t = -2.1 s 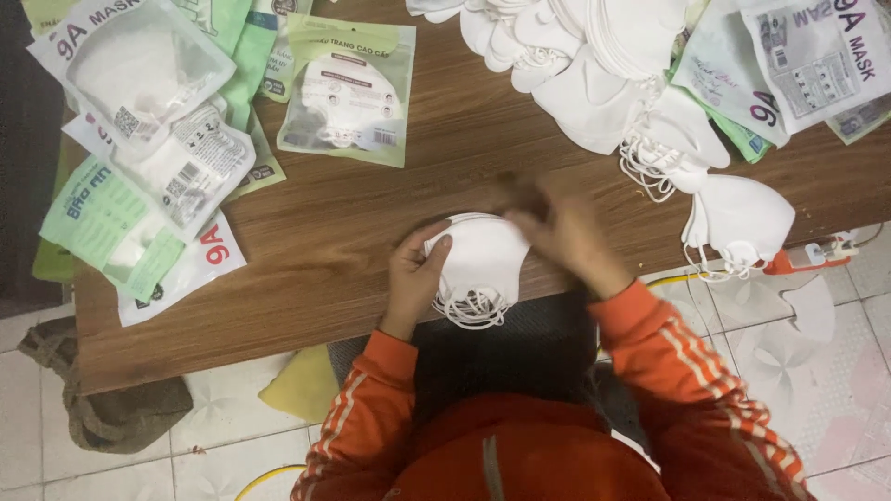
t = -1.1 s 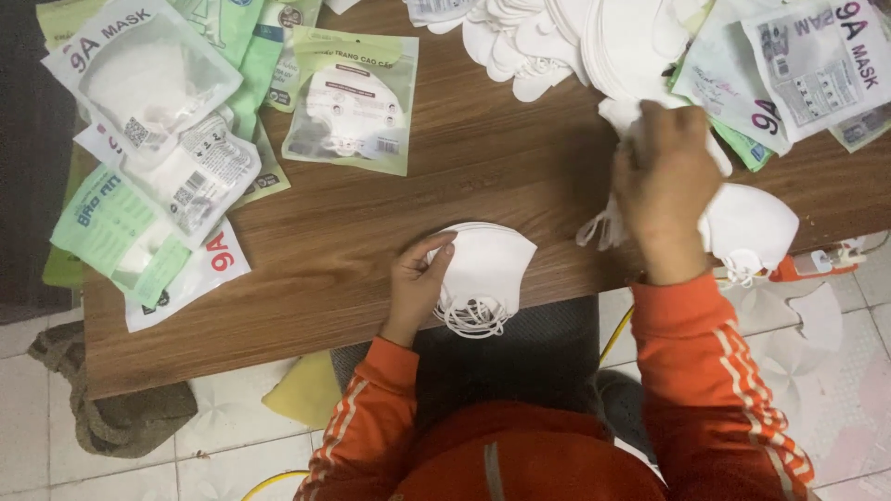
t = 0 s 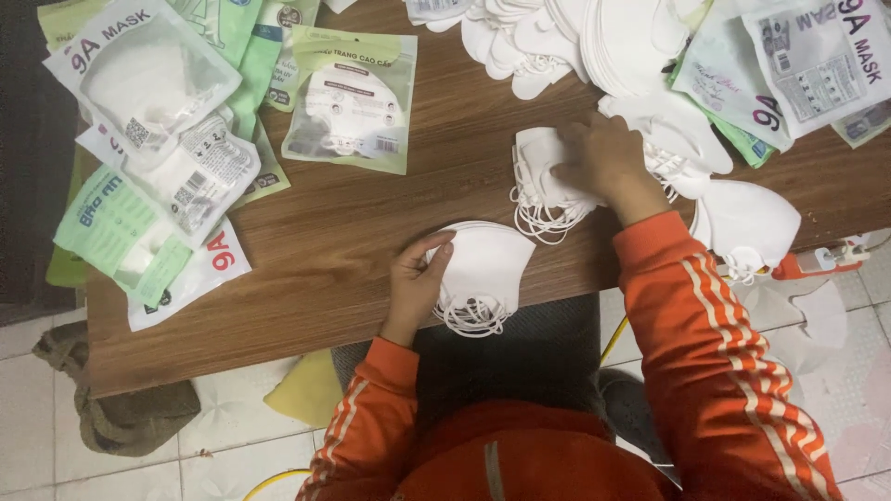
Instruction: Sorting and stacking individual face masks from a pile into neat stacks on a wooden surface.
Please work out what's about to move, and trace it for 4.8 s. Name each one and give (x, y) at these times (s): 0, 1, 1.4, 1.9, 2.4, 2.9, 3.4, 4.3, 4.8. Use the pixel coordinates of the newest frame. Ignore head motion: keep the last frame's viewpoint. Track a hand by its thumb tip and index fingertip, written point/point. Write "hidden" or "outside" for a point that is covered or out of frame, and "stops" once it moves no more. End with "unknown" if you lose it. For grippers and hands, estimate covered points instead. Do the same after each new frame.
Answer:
thick stack of white masks: (482, 270) (476, 285) (474, 279) (482, 270) (483, 266) (475, 254) (467, 273) (474, 254) (462, 273)
white folded mask: (555, 161) (485, 248) (472, 264) (488, 263) (487, 256) (479, 245) hidden hidden hidden
white folded mask: hidden (565, 165) (565, 165) (565, 165) (559, 170) (564, 171) (488, 244) (480, 244) hidden
white folded mask: hidden hidden hidden hidden hidden hidden (567, 162) (553, 166) (503, 238)
left hand: (452, 245)/(453, 234) (451, 245)/(451, 232) (429, 236)/(451, 231) (453, 247)/(453, 235) (461, 258)/(452, 228) (452, 252)/(452, 232) (434, 230)/(448, 227) (441, 225)/(446, 226) (448, 232)/(448, 230)
right hand: (556, 170)/(561, 136) (497, 222)/(493, 236) (474, 240)/(487, 253) (517, 204)/(517, 188) (564, 180)/(581, 132) (589, 164)/(594, 143) (501, 222)/(505, 202) (560, 181)/(579, 130) (520, 198)/(519, 187)

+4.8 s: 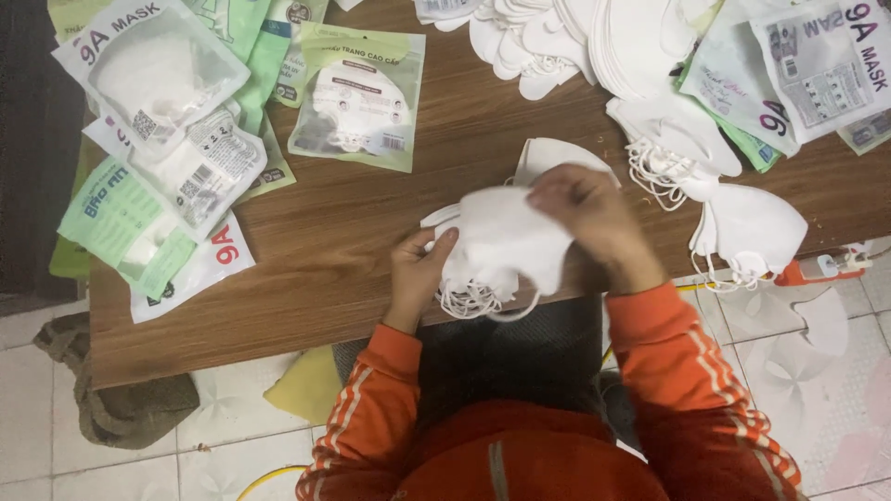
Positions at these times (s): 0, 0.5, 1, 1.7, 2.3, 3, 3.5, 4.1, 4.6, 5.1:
thick stack of white masks: (466, 271) (477, 259) stops
white folded mask: (511, 237) (484, 246) (486, 245) (486, 245) (485, 246) hidden hidden hidden hidden hidden
white folded mask: hidden (572, 166) (572, 166) (557, 171) (563, 174) (485, 246) stops
left hand: (454, 230)/(454, 228) (435, 223)/(455, 228) (444, 228)/(455, 230) (443, 229)/(455, 229) (444, 229)/(456, 228) (435, 226)/(452, 230) (447, 230)/(455, 229) stops
right hand: (528, 197)/(527, 185) (500, 215)/(502, 208) (514, 193)/(518, 182) (572, 177)/(595, 153) (580, 161)/(595, 151) (493, 227)/(505, 219) (526, 189)/(539, 179) (569, 185)/(590, 158) stops

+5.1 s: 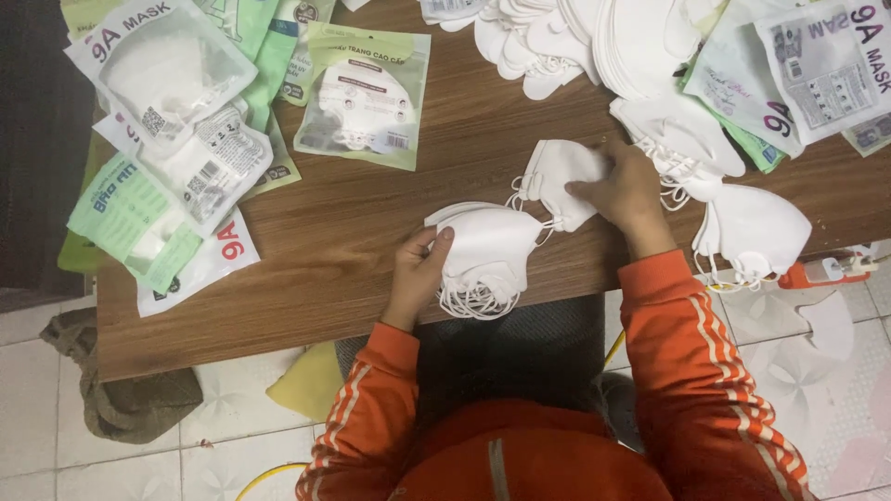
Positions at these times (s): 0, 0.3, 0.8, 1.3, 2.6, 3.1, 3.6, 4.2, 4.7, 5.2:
thick stack of white masks: (484, 255) (484, 255) (479, 279) (482, 260) (485, 255) (482, 259) (487, 255) (486, 258) (486, 273) (500, 265)
white folded mask: (567, 178) (569, 177) (503, 243) (484, 250) (488, 245) hidden hidden hidden hidden hidden
white folded mask: hidden hidden (573, 168) (573, 168) (556, 169) (485, 251) (493, 248) (492, 248) hidden hidden
white folded mask: hidden hidden hidden hidden hidden (572, 175) (560, 179) (562, 191) (489, 249) (482, 248)
right hand: (572, 187)/(595, 156) (592, 165)/(594, 149) (516, 212)/(517, 201) (493, 220)/(499, 214) (586, 155)/(590, 144) (494, 224)/(499, 217) (573, 186)/(597, 156) (572, 192)/(594, 157) (496, 248)/(504, 216) (511, 229)/(524, 203)

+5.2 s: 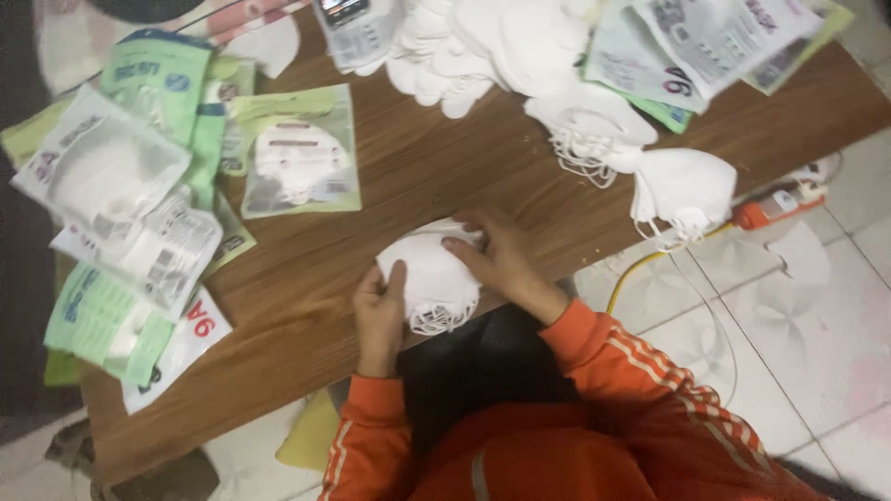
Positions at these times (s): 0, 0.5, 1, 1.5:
thick stack of white masks: (445, 278) (436, 260) (487, 188) (486, 181)
white folded mask: (422, 267) (355, 274) (368, 277) (370, 271)
left hand: (404, 261)/(407, 257) (329, 287)/(318, 279) (339, 297)/(307, 292) (341, 289)/(319, 277)
right hand: (446, 242)/(454, 216) (450, 291)/(438, 263) (495, 216)/(489, 186) (491, 209)/(487, 178)

